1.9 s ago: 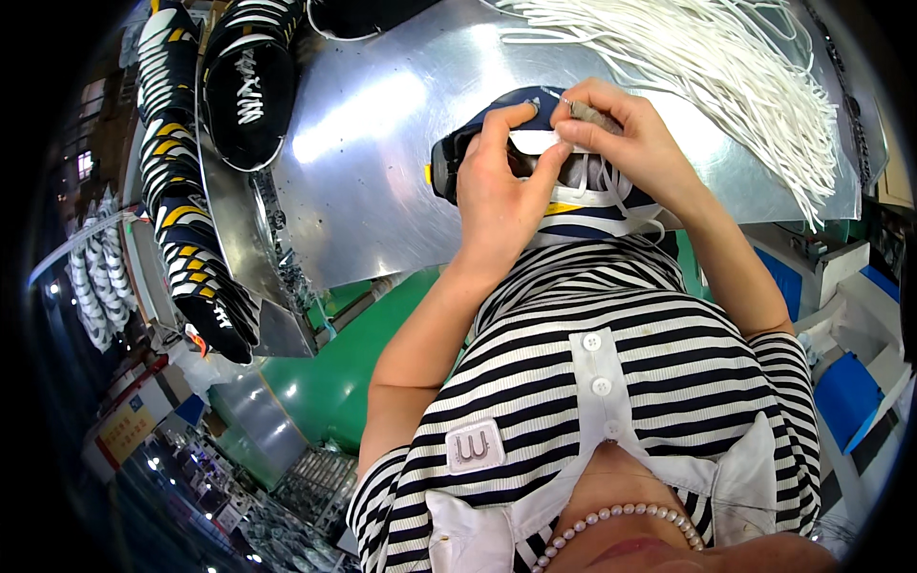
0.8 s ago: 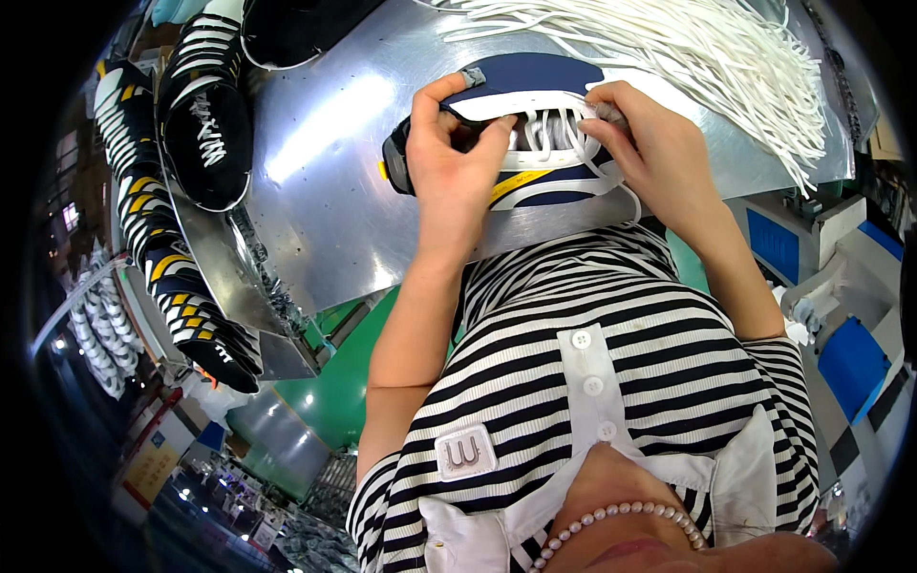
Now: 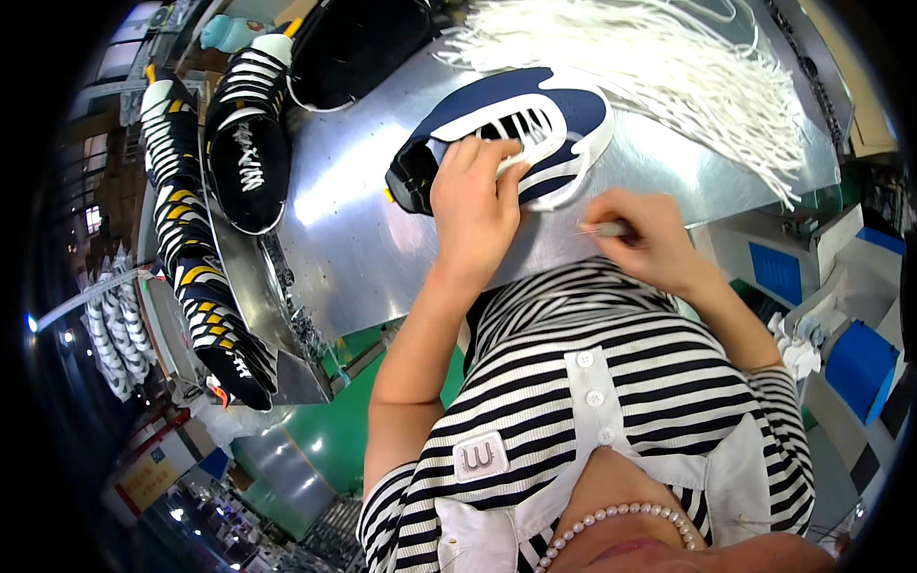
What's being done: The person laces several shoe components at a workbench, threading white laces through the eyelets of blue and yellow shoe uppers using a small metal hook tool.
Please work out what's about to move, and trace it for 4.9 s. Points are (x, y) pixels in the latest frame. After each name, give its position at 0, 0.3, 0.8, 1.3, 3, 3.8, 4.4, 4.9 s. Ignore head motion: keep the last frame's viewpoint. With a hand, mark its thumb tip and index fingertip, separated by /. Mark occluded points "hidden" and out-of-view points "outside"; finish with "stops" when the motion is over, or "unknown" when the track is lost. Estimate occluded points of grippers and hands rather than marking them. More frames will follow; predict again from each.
navy, white and yellow shoe upper: (504, 140) (469, 110) (486, 115) (507, 152) (504, 161) (523, 171) (506, 184) (496, 183)
small metal hook tool: (605, 229) (601, 125) (575, 197) (581, 129) (617, 140) (578, 134) (553, 132) (553, 140)
white shoelace: (527, 132) (532, 123) (557, 155) (537, 135) (550, 187) (562, 170) (532, 179) (532, 183)
left hand: (523, 165)/(516, 150) (516, 161)/(513, 149) (528, 175)/(527, 145) (527, 165)/(518, 151) (542, 199)/(529, 192) (539, 209)/(532, 194) (492, 152)/(474, 137) (513, 156)/(485, 142)
right hand: (594, 221)/(595, 211) (570, 134)/(571, 136) (569, 230)/(570, 227) (562, 142)/(556, 119) (608, 146)/(593, 115) outside (532, 154)/(528, 149) (535, 157)/(534, 161)

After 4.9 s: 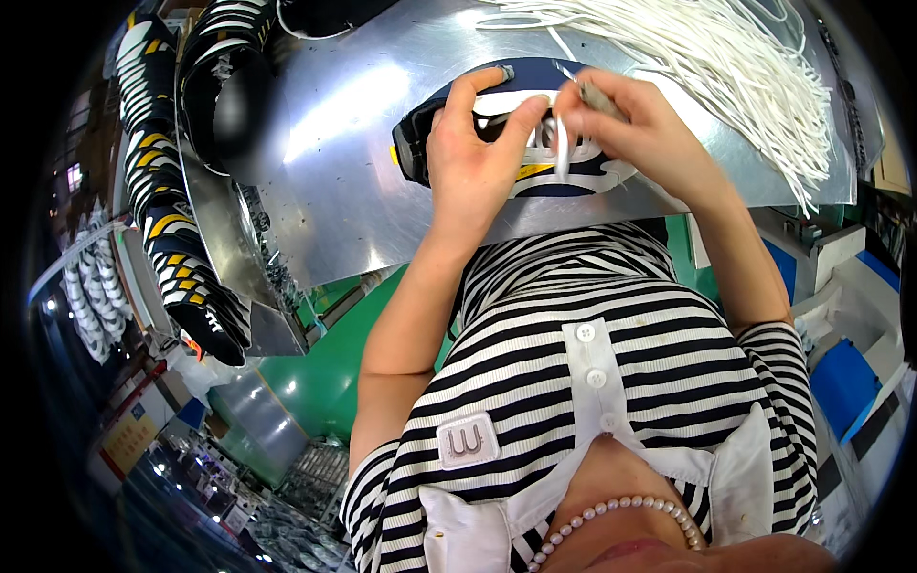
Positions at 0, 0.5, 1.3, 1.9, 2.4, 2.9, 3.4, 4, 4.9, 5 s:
navy, white and yellow shoe upper: (513, 132) (510, 131) (515, 129) (529, 123) (533, 98) (544, 108) (545, 111) (550, 111) (542, 133) (543, 135)
small metal hook tool: (590, 95) (583, 90) (600, 80) (581, 140) (576, 264) (607, 152) (600, 119) (589, 148) hidden hidden
white shoelace: (559, 138) (562, 135) (539, 131) (536, 129) (536, 110) (552, 115) (557, 95) (566, 98) (575, 119) (577, 121)
left hand: (538, 105)/(505, 85) (553, 118)/(510, 88) (506, 126)/(476, 92) (539, 130)/(509, 79) (515, 73)/(490, 50) (523, 147)/(513, 115) (543, 142)/(525, 120) (557, 144)/(534, 120) (556, 189)/(536, 166) (558, 184)/(538, 164)
right hand: (568, 110)/(564, 114) (572, 102)/(570, 88) (609, 91)/(604, 76) (573, 137)/(554, 112) (554, 250)/(542, 246) (582, 157)/(579, 148) (569, 120)/(572, 116) (592, 155)/(599, 153) (615, 84)/(619, 70) (616, 85)/(620, 71)

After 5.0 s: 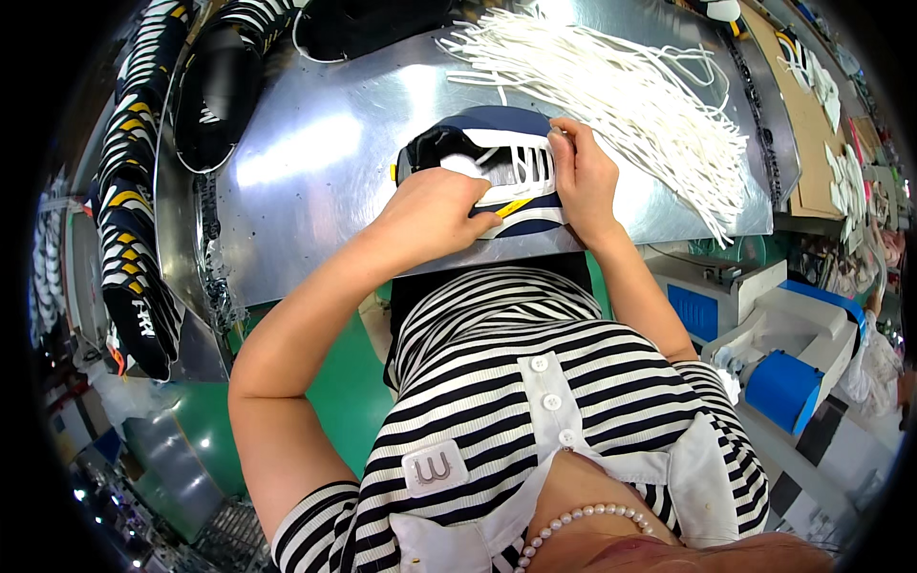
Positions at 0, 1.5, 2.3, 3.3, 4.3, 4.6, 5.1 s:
navy, white and yellow shoe upper: (490, 172) (216, 124) (208, 95) stops
navy, white and yellow shoe upper: (368, 26) (368, 26) (257, 36) (364, 196) (393, 155) (376, 166) (393, 154)
small metal hook tool: hidden (519, 114) (525, 117) (458, 149) (456, 147) (458, 147) (508, 106)
white shoelace: (519, 165) (194, 128) hidden (199, 99) stops
white shoelace: hidden (481, 132) (469, 120) (466, 105) (461, 169) (460, 185) (466, 194)
left hand: (499, 214)/(482, 198) (241, 82)/(227, 83) (227, 85)/(202, 90) (379, 156)/(384, 199) (419, 141)/(427, 141) (429, 151)/(429, 137) (412, 140)/(418, 149)
right hand: (555, 134)/(560, 123) (496, 115)/(508, 107) (497, 117)/(506, 108) (442, 152)/(436, 152) (462, 154)/(460, 150) (462, 147)/(462, 145) (482, 130)/(489, 95)

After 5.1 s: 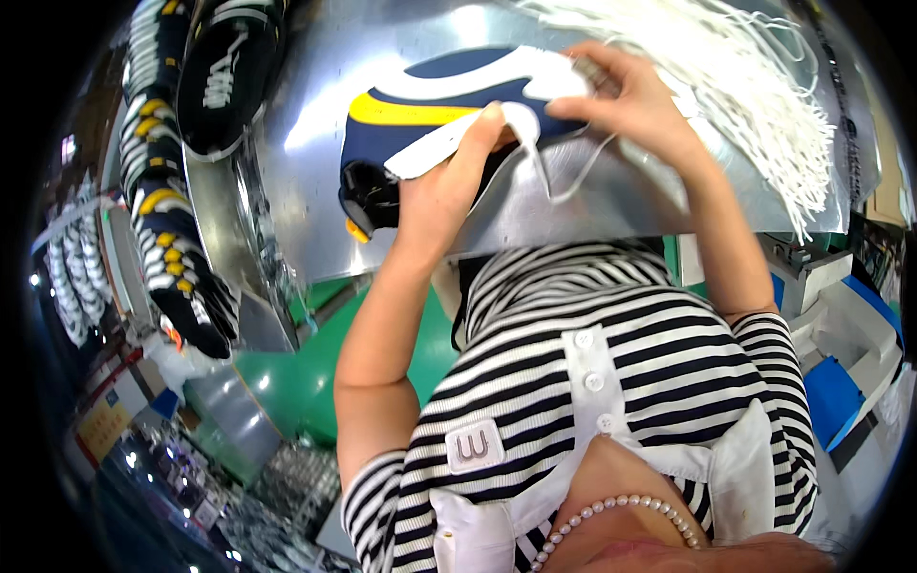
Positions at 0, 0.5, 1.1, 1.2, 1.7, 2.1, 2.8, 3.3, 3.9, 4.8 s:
navy, white and yellow shoe upper: (458, 129) (436, 107) (428, 9) (502, 98) (508, 126) (511, 119) (511, 127) (496, 111) (504, 113) (559, 116)
small metal hook tool: (590, 72) (554, 116) (688, 258) (675, 174) (587, 43) (600, 146) (593, 153) (636, 76) (634, 79) (659, 95)
white shoelace: (547, 175) (518, 112) (585, 143) (662, 160) (551, 86) (560, 97) (555, 99) (548, 186) (561, 175) (611, 157)
left hand: (480, 115)/(487, 120) (483, 150)/(470, 136) (411, 87)/(398, 70) (512, 130)/(494, 109) (543, 124)/(523, 116) (545, 111)/(522, 116) (526, 149)/(532, 136) (530, 123)/(525, 128) (537, 110)/(534, 109) (581, 171)/(578, 155)
right hand: (562, 99)/(567, 56) (528, 121)/(536, 119) (662, 259)/(658, 243) (649, 200)/(640, 184) (547, 50)/(584, 63) (588, 140)/(593, 139) (600, 164)/(603, 145) (590, 88)/(609, 47) (595, 86)/(606, 68) (642, 88)/(653, 83)

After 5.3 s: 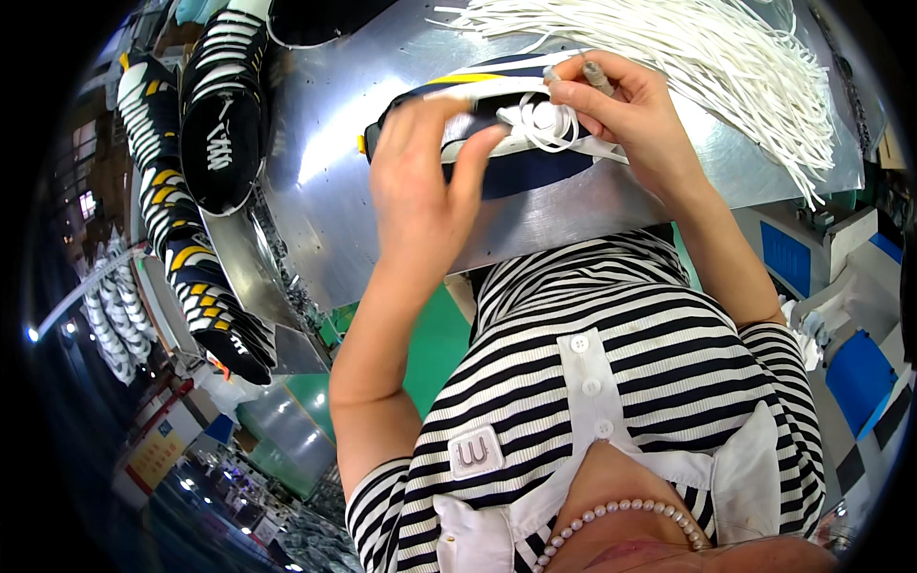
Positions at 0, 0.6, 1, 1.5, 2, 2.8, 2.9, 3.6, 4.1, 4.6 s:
navy, white and yellow shoe upper: (494, 126) (478, 137) (478, 138) (484, 138) (491, 135) (489, 145) (481, 146) (480, 144) (468, 153) (478, 162)
small metal hook tool: (598, 77) (543, 105) (541, 112) (546, 117) (535, 75) hidden hidden (537, 161) (564, 138) (511, 118)
white shoelace: (547, 122) (533, 152) (536, 161) (541, 158) (548, 133) (493, 134) (510, 148) (509, 134) (508, 153) (525, 171)
left hand: (498, 130)/(473, 106) (499, 116)/(497, 115) (504, 126)/(496, 116) (508, 134)/(506, 128) (502, 127)/(500, 123) (386, 260)/(367, 240) (495, 200)/(485, 193) (506, 165)/(476, 153) (509, 188)/(493, 185) (513, 201)/(498, 199)
right hand: (550, 92)/(540, 86) (518, 120)/(525, 87) (518, 127)/(527, 98) (546, 126)/(549, 121) (533, 78)/(532, 70) (528, 57)/(529, 42) (539, 51)/(535, 38) (540, 165)/(544, 144) (543, 165)/(536, 141) (508, 124)/(500, 112)

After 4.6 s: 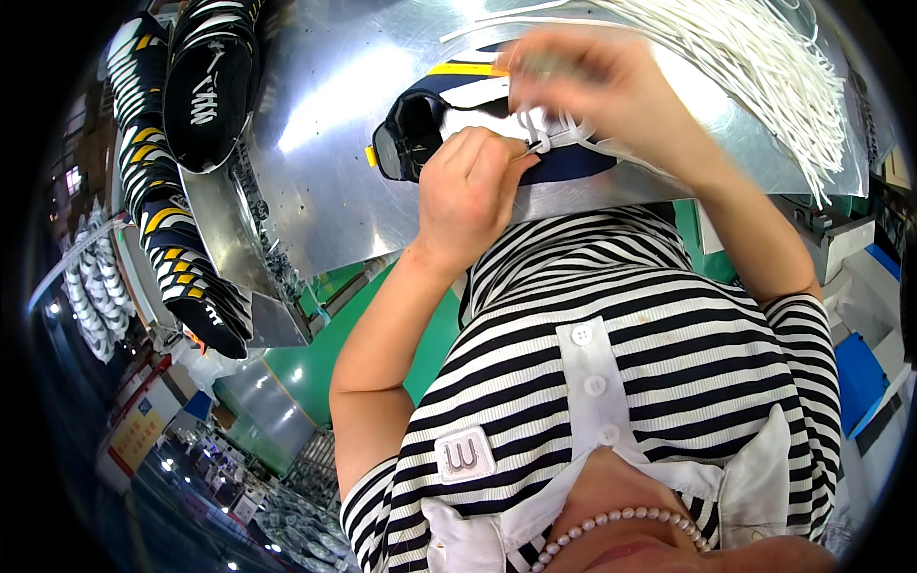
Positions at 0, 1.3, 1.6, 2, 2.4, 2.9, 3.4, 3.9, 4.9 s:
navy, white and yellow shoe upper: (494, 115) (496, 123) (502, 119) (504, 117) (507, 112) (510, 108) (503, 103) (498, 104) (469, 45)
small metal hook tool: (545, 66) hidden (541, 93) (556, 95) (583, 76) (612, 57) (599, 66) (585, 77) (629, 188)
white shoelace: (545, 129) (525, 133) (548, 127) (550, 121) (533, 121) (542, 103) (546, 109) (555, 101) (506, 44)
left hand: (528, 161)/(514, 155) (507, 124)/(486, 90) (523, 109)/(480, 76) (522, 106)/(479, 83) (515, 113)/(487, 76) (482, 105)/(449, 70) (533, 139)/(514, 120) (532, 131)/(513, 108) (509, 74)/(496, 65)
right hand: (542, 70)/(532, 59) (515, 106)/(516, 81) (553, 96)/(557, 81) (573, 100)/(578, 91) (527, 94)/(531, 74) (595, 73)/(592, 51) (589, 97)/(560, 90) (577, 88)/(575, 67) (609, 181)/(591, 156)

